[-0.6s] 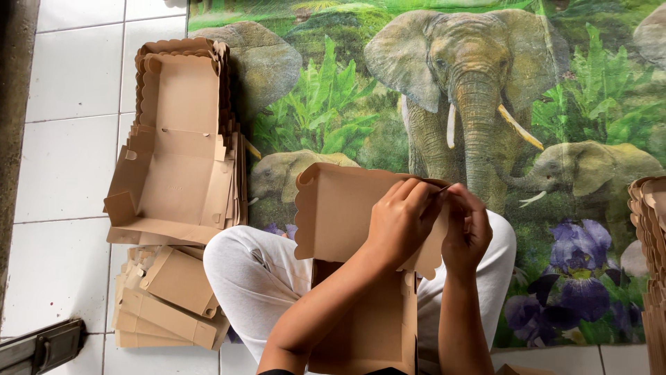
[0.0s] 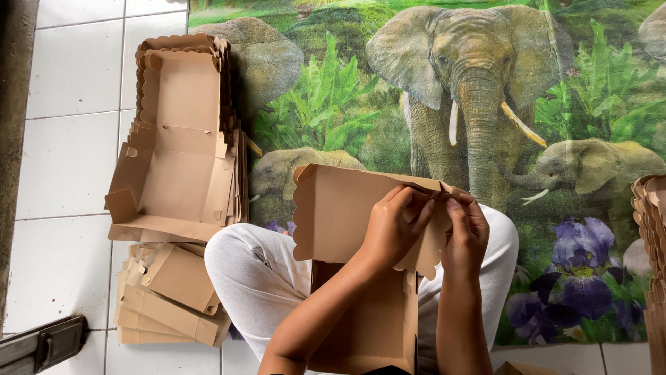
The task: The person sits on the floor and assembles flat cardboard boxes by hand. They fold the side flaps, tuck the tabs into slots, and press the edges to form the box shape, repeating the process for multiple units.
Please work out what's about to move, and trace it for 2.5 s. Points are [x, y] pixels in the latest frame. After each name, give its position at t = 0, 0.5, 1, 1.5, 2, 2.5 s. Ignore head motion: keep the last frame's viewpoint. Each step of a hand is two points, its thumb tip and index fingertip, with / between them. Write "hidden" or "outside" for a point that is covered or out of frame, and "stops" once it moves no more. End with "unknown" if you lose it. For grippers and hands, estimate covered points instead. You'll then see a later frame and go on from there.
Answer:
left hand: [433, 202]/[425, 203] [433, 208]/[427, 207] [437, 200]/[427, 199] [439, 199]/[429, 199] [432, 199]/[430, 193] [441, 195]/[438, 195]

